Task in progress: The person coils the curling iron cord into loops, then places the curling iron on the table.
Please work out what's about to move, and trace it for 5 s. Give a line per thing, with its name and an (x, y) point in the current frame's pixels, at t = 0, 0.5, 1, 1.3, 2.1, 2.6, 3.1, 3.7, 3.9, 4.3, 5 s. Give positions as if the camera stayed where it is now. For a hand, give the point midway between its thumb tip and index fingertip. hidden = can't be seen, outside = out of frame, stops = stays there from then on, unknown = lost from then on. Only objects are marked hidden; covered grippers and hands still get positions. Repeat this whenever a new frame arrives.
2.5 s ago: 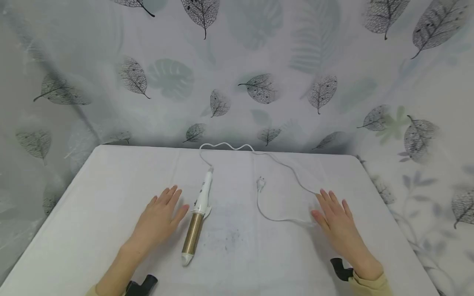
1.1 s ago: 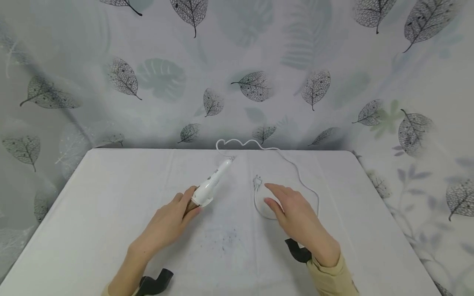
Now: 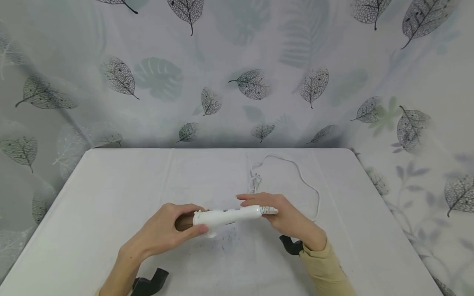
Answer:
white and gold corded curling iron: (209, 219) (212, 227) (209, 218) (205, 213) (197, 202) (194, 201) (196, 203) (201, 211) (203, 214) (204, 219) (207, 230)
left hand: (210, 224) (206, 238) (203, 230) (198, 226) (193, 214) (193, 211) (194, 214) (194, 224) (197, 228) (200, 232) (198, 243)
right hand: (250, 209) (256, 199) (257, 200) (256, 196) (249, 202) (248, 206) (252, 208) (253, 206) (255, 205) (254, 206) (253, 210)

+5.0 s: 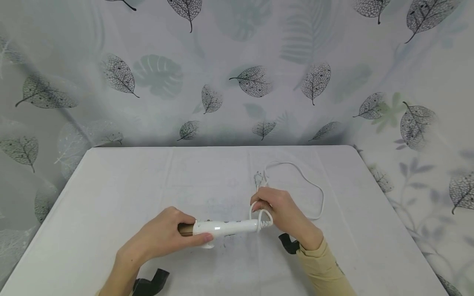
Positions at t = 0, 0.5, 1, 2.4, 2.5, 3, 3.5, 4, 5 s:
white and gold corded curling iron: (208, 229) (210, 232) (209, 233) (201, 209) (199, 208) (195, 203) (193, 199) (193, 199) (205, 213)
left hand: (200, 242) (200, 242) (200, 244) (198, 222) (198, 220) (193, 215) (190, 212) (191, 212) (199, 227)
right hand: (254, 209) (256, 211) (252, 210) (249, 205) (249, 205) (253, 197) (254, 196) (251, 201) (256, 206)

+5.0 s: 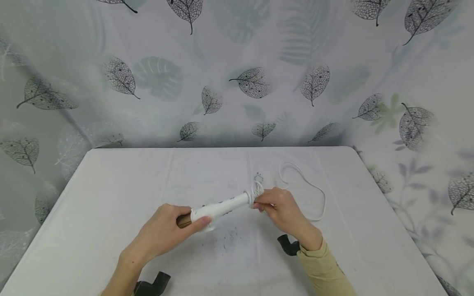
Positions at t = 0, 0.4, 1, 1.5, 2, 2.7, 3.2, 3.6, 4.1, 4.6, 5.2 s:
white and gold corded curling iron: (204, 213) (207, 219) (207, 228) (209, 234) (211, 235) (205, 222) (204, 216) (200, 207) (196, 203) (194, 200) (194, 199)
left hand: (199, 227) (199, 233) (200, 241) (204, 247) (205, 248) (202, 234) (201, 228) (199, 221) (195, 215) stops
right hand: (256, 207) (257, 204) (252, 209) (255, 212) (254, 216) (247, 213) (247, 209) (251, 199) (253, 196) (252, 197) (253, 205)

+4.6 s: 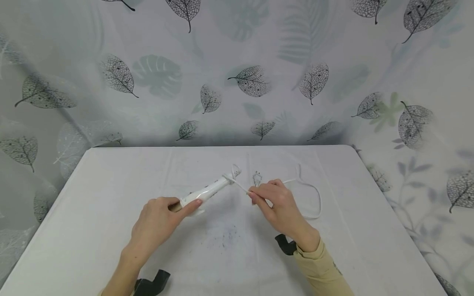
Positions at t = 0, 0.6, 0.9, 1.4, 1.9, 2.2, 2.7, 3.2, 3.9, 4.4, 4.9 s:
white and gold corded curling iron: (193, 199) (192, 198) (197, 202) (203, 211) (205, 218) (206, 221) (210, 230) (211, 234) (209, 232) (204, 223) (200, 214)
left hand: (192, 211) (192, 211) (195, 217) (200, 225) (202, 233) (204, 235) (206, 243) (204, 246) (203, 245) (203, 235) (198, 227)
right hand: (251, 196) (251, 203) (249, 206) (255, 204) (256, 200) (253, 202) (251, 208) (255, 209) (251, 210) (247, 210) (251, 203)

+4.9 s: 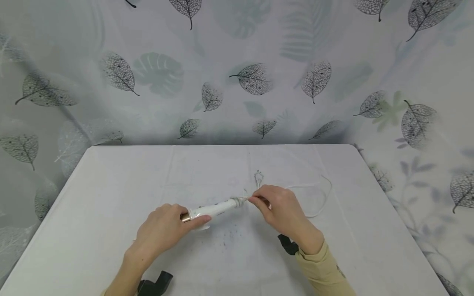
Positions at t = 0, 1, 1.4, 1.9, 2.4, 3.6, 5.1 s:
white and gold corded curling iron: (201, 213) (197, 202) (196, 201) (192, 196) (196, 198) (207, 212) (212, 232)
left hand: (199, 226) (195, 215) (194, 213) (190, 209) (193, 212) (206, 225) (205, 244)

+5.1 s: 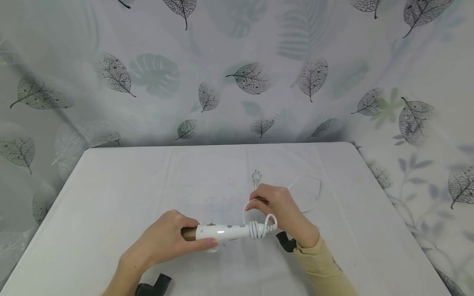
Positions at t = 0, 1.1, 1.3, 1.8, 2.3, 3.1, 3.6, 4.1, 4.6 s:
white and gold corded curling iron: (210, 233) (209, 235) (210, 236) (208, 229) (205, 223) (200, 210) (199, 208) (198, 206) (197, 204)
left hand: (203, 245) (203, 248) (202, 248) (205, 243) (205, 235) (198, 224) (199, 221) (197, 220) (196, 217)
right hand: (252, 207) (254, 203) (253, 203) (251, 204) (246, 209) (246, 202) (246, 201) (245, 202) (249, 197)

